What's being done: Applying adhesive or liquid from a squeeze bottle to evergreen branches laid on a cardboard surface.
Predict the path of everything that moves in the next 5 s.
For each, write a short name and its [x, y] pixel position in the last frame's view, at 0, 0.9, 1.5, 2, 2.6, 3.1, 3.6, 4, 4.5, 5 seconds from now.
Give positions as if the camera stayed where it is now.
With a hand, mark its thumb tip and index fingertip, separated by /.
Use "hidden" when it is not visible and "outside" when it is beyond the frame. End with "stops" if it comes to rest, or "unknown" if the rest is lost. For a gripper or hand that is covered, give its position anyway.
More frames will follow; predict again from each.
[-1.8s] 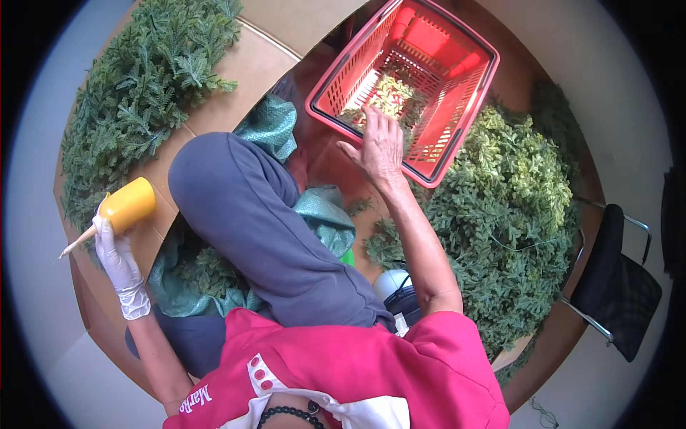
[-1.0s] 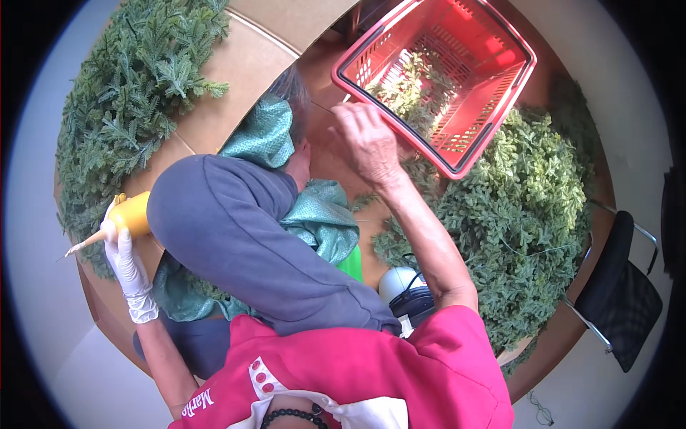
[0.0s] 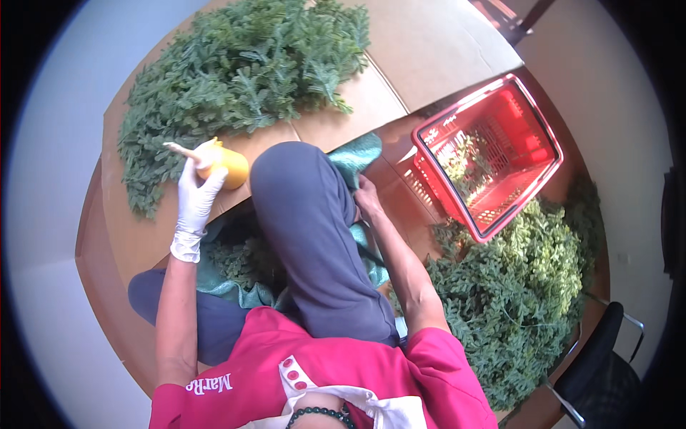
yellow squeeze bottle: [219, 164] [249, 179] [409, 112] [387, 110] [339, 112] [279, 156] [273, 161] [278, 155] [276, 147] [262, 150]
small evergreen sprig: hidden hidden hidden [197, 143] [219, 188] [227, 188] [227, 187] [227, 186] [228, 186] hidden
left hand: [214, 170]/[206, 147] [246, 196]/[236, 162] [236, 81]/[249, 58] [184, 159]/[179, 155] [216, 224]/[209, 198] [233, 231]/[227, 202] stops
right hand: [348, 184]/[344, 178] [252, 213]/[280, 150] [452, 153]/[398, 91] [425, 136]/[375, 97] [366, 120]/[347, 104] [268, 166]/[298, 120] [262, 174]/[291, 121] [269, 167]/[292, 119] [266, 156]/[288, 106] [255, 160]/[272, 111]

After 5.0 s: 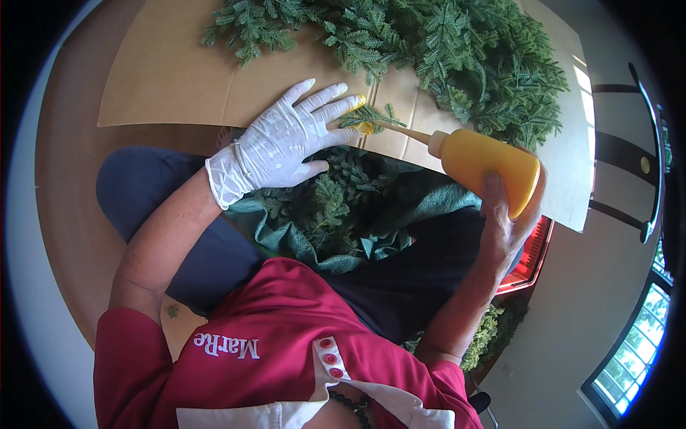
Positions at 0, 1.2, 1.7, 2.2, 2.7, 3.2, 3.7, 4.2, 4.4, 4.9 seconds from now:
yellow squeeze bottle: [485, 166] [502, 178] [503, 178] [545, 195] [502, 262] [484, 260] [494, 263] [563, 277] [574, 276] [522, 186]
small evergreen sprig: hidden [370, 117] [371, 116] [366, 126] [528, 175] hidden hidden hidden hidden hidden
small evergreen sprig: hidden hidden hidden hidden hidden hidden hidden [453, 104] [453, 103] [377, 110]
right hand: [486, 177]/[515, 152] [503, 187]/[529, 170] [508, 187]/[529, 172] [565, 225]/[554, 196] [508, 277]/[505, 256] [487, 275]/[484, 255] [499, 278]/[496, 249] [567, 304]/[569, 264] [576, 306]/[579, 259] [548, 215]/[527, 163]

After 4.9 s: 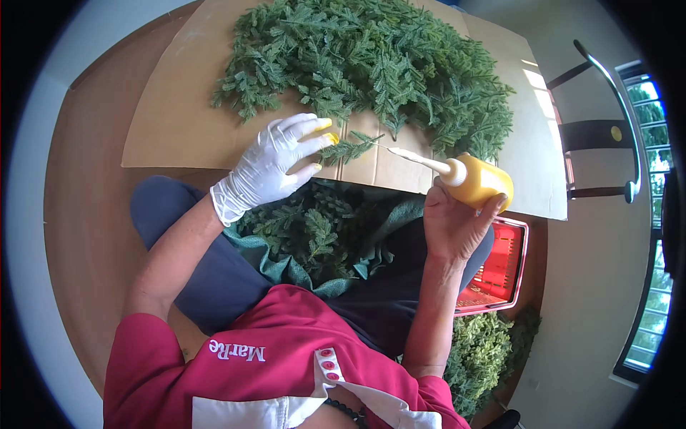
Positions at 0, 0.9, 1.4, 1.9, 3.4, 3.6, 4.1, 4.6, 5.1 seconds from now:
yellow squeeze bottle: [475, 181] [438, 140] [447, 137] [453, 135] [473, 131] [465, 128] [506, 143] [480, 140] [443, 136]
small evergreen sprig: [347, 148] [356, 148] [356, 148] hidden [358, 151] [353, 148] [362, 148] stops
left hand: [312, 169]/[332, 138] [317, 203]/[343, 169] [316, 203]/[344, 168] unknown
right hand: [503, 197]/[476, 162] [434, 140]/[443, 122] [439, 136]/[450, 124] [443, 133]/[457, 119] [468, 122]/[475, 119] [472, 125]/[477, 120] [509, 139]/[516, 132] [478, 138]/[488, 123] [443, 134]/[454, 116]

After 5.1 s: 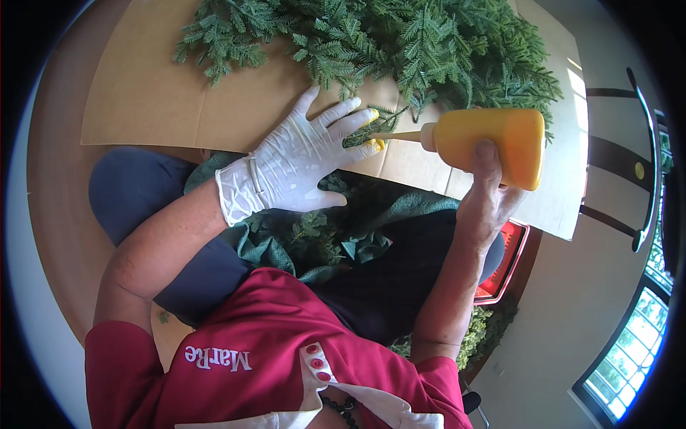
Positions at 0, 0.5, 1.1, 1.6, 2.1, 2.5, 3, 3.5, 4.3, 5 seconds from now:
yellow squeeze bottle: [486, 144] [523, 149] [514, 147] [527, 150] [515, 147] [525, 152] [525, 148] [531, 145] [530, 154] [514, 139]
small evergreen sprig: hidden hidden hidden hidden hidden hidden hidden hidden [334, 104] [332, 140]
right hand: [488, 145]/[503, 120] [527, 147]/[535, 138] [513, 142]/[524, 129] [530, 146]/[538, 134] [525, 144]/[530, 133] [525, 143]/[534, 134] [540, 143]/[536, 133] [550, 153]/[534, 137] [554, 165]/[533, 141] [537, 148]/[515, 127]

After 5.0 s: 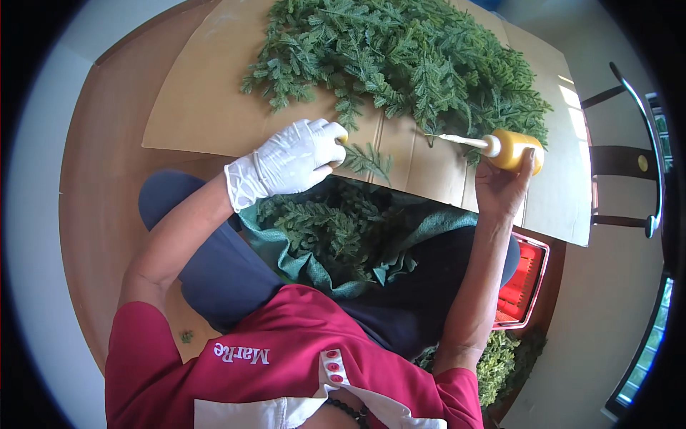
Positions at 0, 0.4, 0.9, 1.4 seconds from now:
yellow squeeze bottle: [512, 150] [506, 155] [480, 155] [461, 156]
left hand: [323, 160]/[324, 161] [322, 169]/[343, 154] [327, 193]/[352, 171] [325, 195]/[352, 172]
right hand: [532, 152]/[512, 141] [526, 159]/[505, 144] [494, 153]/[482, 141] [462, 153]/[468, 139]

